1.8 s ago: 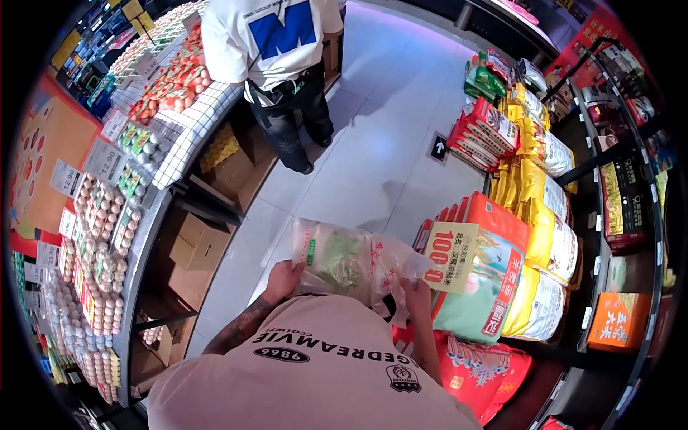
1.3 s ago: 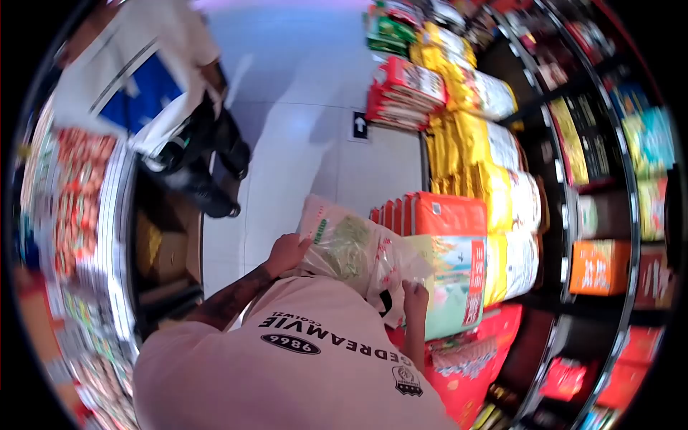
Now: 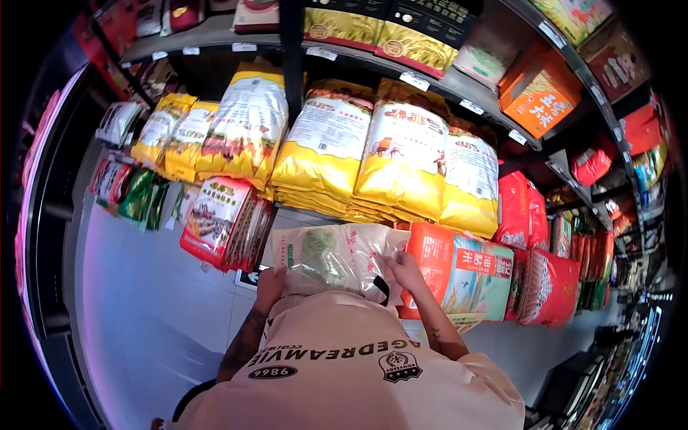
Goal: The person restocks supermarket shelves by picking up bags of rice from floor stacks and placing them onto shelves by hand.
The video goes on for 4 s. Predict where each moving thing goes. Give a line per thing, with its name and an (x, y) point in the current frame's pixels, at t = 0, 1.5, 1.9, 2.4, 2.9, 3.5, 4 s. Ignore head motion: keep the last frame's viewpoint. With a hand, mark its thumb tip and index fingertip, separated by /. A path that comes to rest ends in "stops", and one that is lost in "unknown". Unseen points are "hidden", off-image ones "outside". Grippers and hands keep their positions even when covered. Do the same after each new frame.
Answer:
clear white rice bag with green print: (333, 259) (488, 108) (486, 114) (480, 167) (465, 195) (536, 151) (524, 184)
left hand: (285, 265)/(279, 275) (448, 108)/(445, 107) (470, 98)/(464, 104) (458, 157)/(451, 166) (455, 183)/(448, 185) (509, 101)/(506, 100) (569, 83)/(567, 76)
right hand: (385, 258)/(391, 264) (512, 134)/(507, 133) (503, 146)/(498, 147) (516, 187)/(509, 186) (487, 228)/(480, 225) (553, 150)/(550, 164) (517, 168)/(513, 177)

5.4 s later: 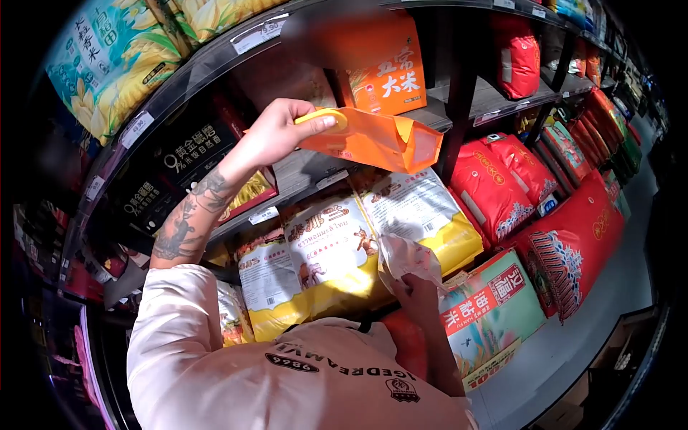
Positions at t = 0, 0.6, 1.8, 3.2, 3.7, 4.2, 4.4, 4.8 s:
clear white rice bag with green print: (409, 264) (409, 266) (351, 293) (419, 236) stops
orange rice bag with yellow handle: (374, 140) (227, 308) (225, 345) (222, 336) (240, 322) (254, 309) (314, 309) (332, 247)
left hand: (336, 125)/(327, 136) (197, 290)/(196, 305) (201, 345)/(204, 354) (164, 308)/(178, 306) (197, 313)/(207, 315) (280, 311)/(292, 315) (288, 301)/(297, 299) (285, 257)/(309, 255)
right hand: (394, 284)/(401, 282) (379, 254)/(387, 265) (259, 251)/(273, 279) (212, 340)/(212, 325) (215, 321)/(219, 314) (221, 310)/(229, 302) (224, 308)/(232, 301) (219, 220)/(239, 218)

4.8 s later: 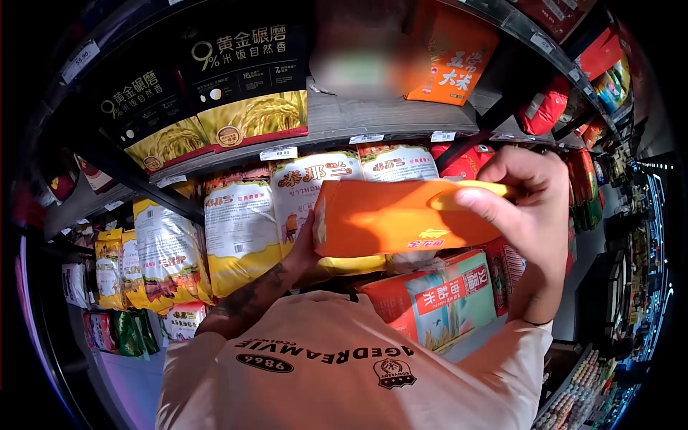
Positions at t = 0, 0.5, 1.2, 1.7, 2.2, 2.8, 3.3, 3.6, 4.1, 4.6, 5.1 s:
clear white rice bag with green print: (414, 259) (414, 259) (414, 259) (414, 259) (414, 259) (414, 259) (433, 197) (420, 206) (436, 179) (434, 52) (375, 63)
orange rice bag with yellow handle: (398, 217) (475, 76) (459, 85) (449, 80) (453, 75) (460, 78) stops
left hand: (312, 211)/(334, 212) (391, 119)/(399, 122) (409, 89)/(433, 95) (422, 99)/(407, 73) (443, 101)/(420, 66) (425, 179)/(418, 145) (419, 221)/(407, 218) (406, 225)/(396, 229) (413, 216)/(410, 210) outside (357, 78)/(346, 41)
right hand: (462, 187)/(484, 195) (535, 28)/(545, 44) (501, 61)/(514, 61) (439, 92)/(449, 71) (454, 96)/(462, 80) (512, 151)/(504, 144) (450, 203)/(447, 202) (443, 210)/(440, 215) (471, 195)/(464, 197) (498, 42)/(481, 42) (376, 103)/(403, 81)

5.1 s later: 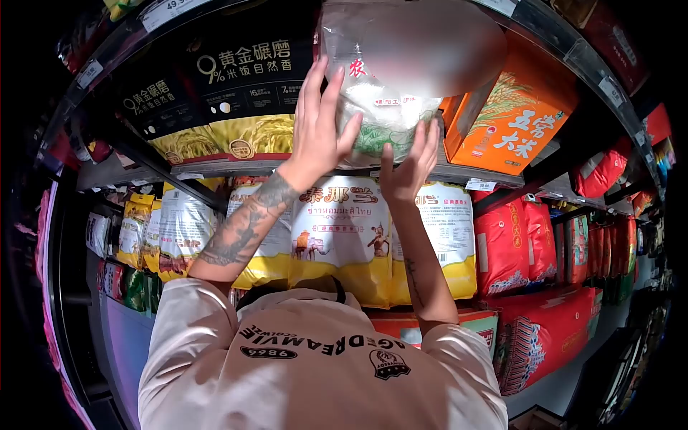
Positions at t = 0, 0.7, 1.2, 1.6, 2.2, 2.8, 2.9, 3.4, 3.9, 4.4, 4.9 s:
left hand: (360, 114)/(341, 67) (329, 209)/(321, 181) (240, 299)/(240, 299) (227, 308)/(225, 307) (233, 366)/(233, 362) (194, 363)/(196, 364) (199, 360)/(200, 359) (248, 380)/(245, 375) outside (450, 410)/(458, 405) (470, 399)/(471, 395)
right hand: (390, 143)/(427, 121) (364, 175)/(389, 144) (340, 335)/(344, 331) (322, 391)/(325, 385) (331, 410)/(337, 416) (269, 410)/(279, 417) (273, 415)/(281, 423) outside outside outside outside

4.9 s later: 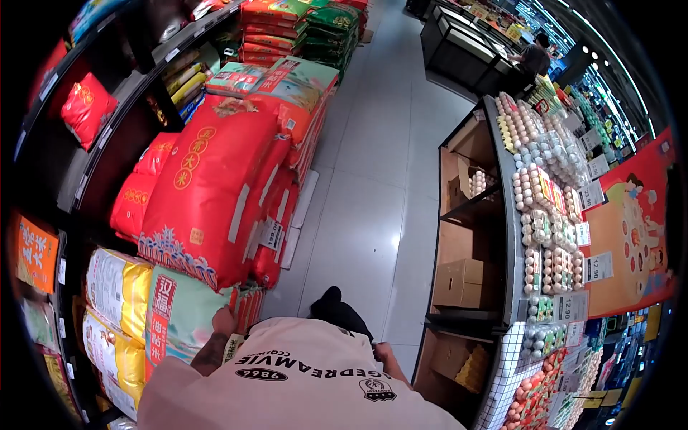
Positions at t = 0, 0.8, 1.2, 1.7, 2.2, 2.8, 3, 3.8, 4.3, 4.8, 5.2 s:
left hand: (236, 315)/(231, 311) (301, 189)/(296, 195) (325, 88)/(321, 91) (323, 80)/(321, 84) (344, 36)/(342, 37) (352, 25)/(348, 26) (354, 18)/(351, 17) (352, 4)/(346, 1) (360, 5)/(351, 2) (361, 6)/(354, 5) outside/(354, 0)
right hand: (373, 341)/(373, 346) (406, 218)/(406, 223) (411, 171)/(410, 175) (412, 87)/(413, 90) (402, 78)/(403, 81) (400, 55)/(402, 57) (402, 35)/(403, 38) (401, 31)/(402, 32) (391, 18)/(392, 20) (395, 16)/(396, 18) (383, 7)/(384, 9)

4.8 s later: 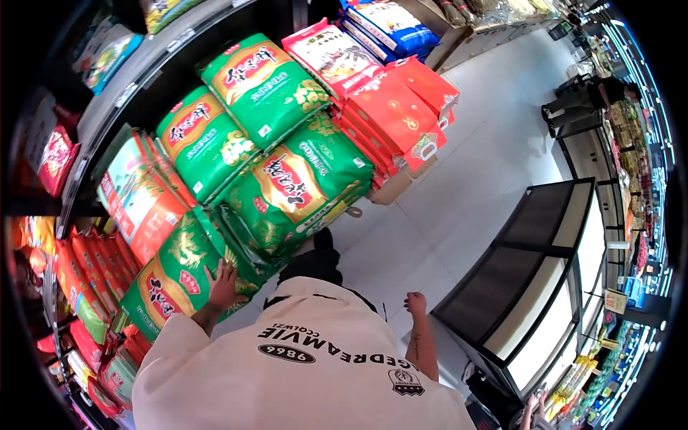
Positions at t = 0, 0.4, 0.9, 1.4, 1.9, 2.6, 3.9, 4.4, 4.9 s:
left hand: (247, 299)/(238, 269) (292, 219)/(286, 210) (249, 268)/(245, 273) (297, 267)/(290, 271) (282, 275)/(275, 281) (243, 291)/(233, 294) (219, 312)/(208, 318) (296, 378)/(300, 379) (268, 399)/(271, 397)
right hand: (408, 292)/(407, 294) (410, 237)/(411, 239) (394, 169)/(399, 156) (383, 149)/(397, 121) (387, 141)/(393, 126) (392, 194)/(393, 197) (370, 191)/(375, 193) (311, 238)/(316, 236) (165, 318)/(157, 309)

